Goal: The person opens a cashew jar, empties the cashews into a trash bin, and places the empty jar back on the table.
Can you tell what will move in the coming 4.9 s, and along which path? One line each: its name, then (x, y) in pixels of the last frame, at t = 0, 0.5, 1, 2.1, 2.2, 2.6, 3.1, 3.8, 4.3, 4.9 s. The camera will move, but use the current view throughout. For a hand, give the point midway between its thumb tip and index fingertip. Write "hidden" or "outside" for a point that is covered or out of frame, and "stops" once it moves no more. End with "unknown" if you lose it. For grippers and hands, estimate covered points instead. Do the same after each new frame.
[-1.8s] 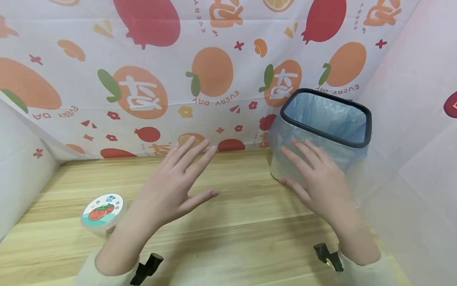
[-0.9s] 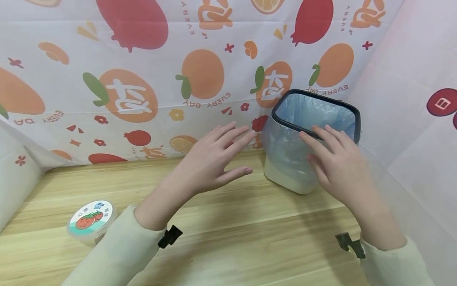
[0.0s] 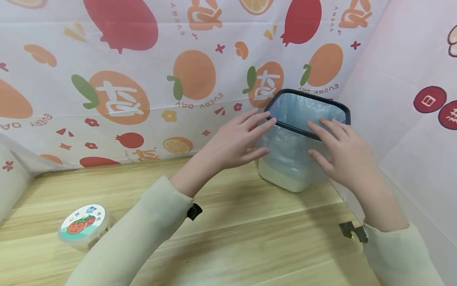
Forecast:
trash bin with blue liner and black rim: (301, 140) (301, 140) (303, 140) (298, 139) (297, 139) (290, 140) (282, 143) (264, 146) (249, 147) (235, 148)
left hand: (261, 137) (274, 132) (274, 128) (272, 125) (271, 126) (262, 128) (254, 131) (234, 137) (220, 140) (204, 143)
right hand: (298, 138) (300, 136) (301, 137) (299, 135) (298, 135) (290, 137) (284, 140) (267, 145) (254, 148) (240, 150)

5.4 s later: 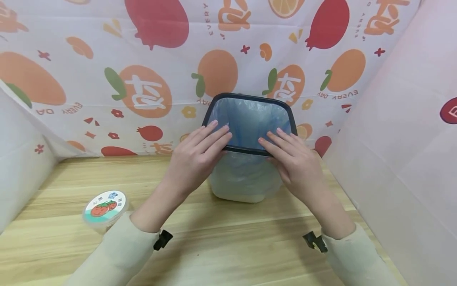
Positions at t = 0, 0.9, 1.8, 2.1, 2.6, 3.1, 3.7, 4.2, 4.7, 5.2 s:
trash bin with blue liner and black rim: (248, 148) (231, 148) (221, 147) (220, 147) (217, 146) stops
left hand: (216, 143) (200, 146) (190, 143) (189, 144) (186, 141) (187, 144) (144, 156) (97, 176) (91, 197) (85, 205)
right hand: (251, 151) (237, 150) (228, 145) (226, 145) (223, 142) (221, 143) (213, 160) (178, 194) (146, 213) (122, 220)

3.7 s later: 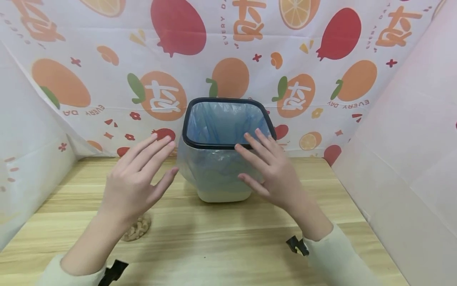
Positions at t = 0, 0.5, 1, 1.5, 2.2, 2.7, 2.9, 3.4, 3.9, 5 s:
clear plastic cashew jar: (136, 228) (136, 228) (136, 228) (136, 228) (136, 228) (136, 228) (134, 214) (138, 208) (152, 202) (203, 201)
round jar lid with printed label: (121, 203) (121, 203) (121, 203) (121, 203) (121, 203) (121, 203) (124, 205) (126, 203) (140, 201) (184, 198)
left hand: (162, 155) (120, 172) (112, 191) (106, 199) (113, 203) (122, 205) (125, 204) (129, 202) (142, 198) (186, 196)
right hand: (225, 162) (192, 192) (160, 210) (137, 215) (124, 215) (124, 217) (119, 216) (119, 219) (136, 210) (179, 207)

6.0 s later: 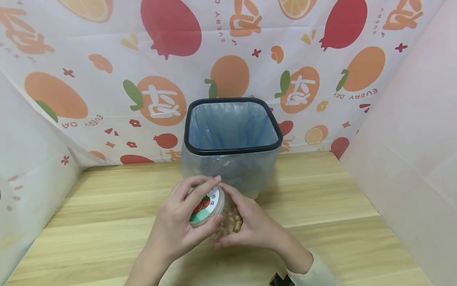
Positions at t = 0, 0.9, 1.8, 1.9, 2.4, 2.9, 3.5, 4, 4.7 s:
round jar lid with printed label: (205, 205) (213, 209) (213, 207) (213, 206) (213, 205) (214, 203) (208, 206) stops
left hand: (209, 198) (219, 212) (216, 206) (217, 205) (216, 201) (213, 195) (213, 209) (209, 207) (210, 211)
right hand: (202, 215) (208, 221) (207, 216) (207, 215) (206, 214) (207, 210) (217, 214) stops

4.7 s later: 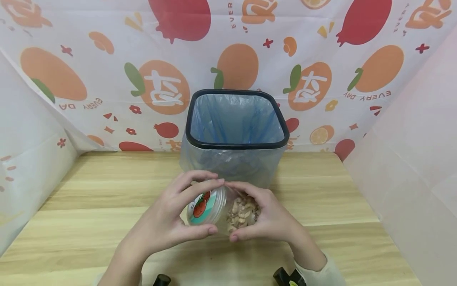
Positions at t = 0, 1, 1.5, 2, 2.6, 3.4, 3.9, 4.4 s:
clear plastic cashew jar: (233, 210) (232, 210) (234, 220) (232, 212) (233, 218) (233, 221) (232, 212) (234, 223)
round jar lid with printed label: (205, 205) (205, 204) (204, 216) (204, 206) (204, 212) (203, 216) (202, 207) (203, 218)
left hand: (209, 209) (209, 208) (210, 219) (208, 207) (209, 215) (210, 219) (208, 207) (210, 221)

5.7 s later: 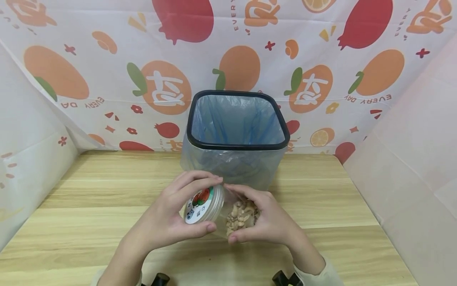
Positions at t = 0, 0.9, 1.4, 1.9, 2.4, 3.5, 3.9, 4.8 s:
clear plastic cashew jar: (231, 212) (231, 215) (231, 212) (234, 222) (233, 216) (236, 212) (239, 208) (242, 206)
round jar lid with printed label: (202, 204) (203, 207) (203, 204) (204, 216) (200, 209) (178, 201) (170, 210) (164, 207)
left hand: (208, 205) (208, 207) (208, 208) (212, 221) (208, 212) (175, 201) (156, 218) (166, 206)
right hand: (214, 212) (215, 213) (216, 213) (219, 217) (218, 214) (228, 213) (232, 209) (237, 205)

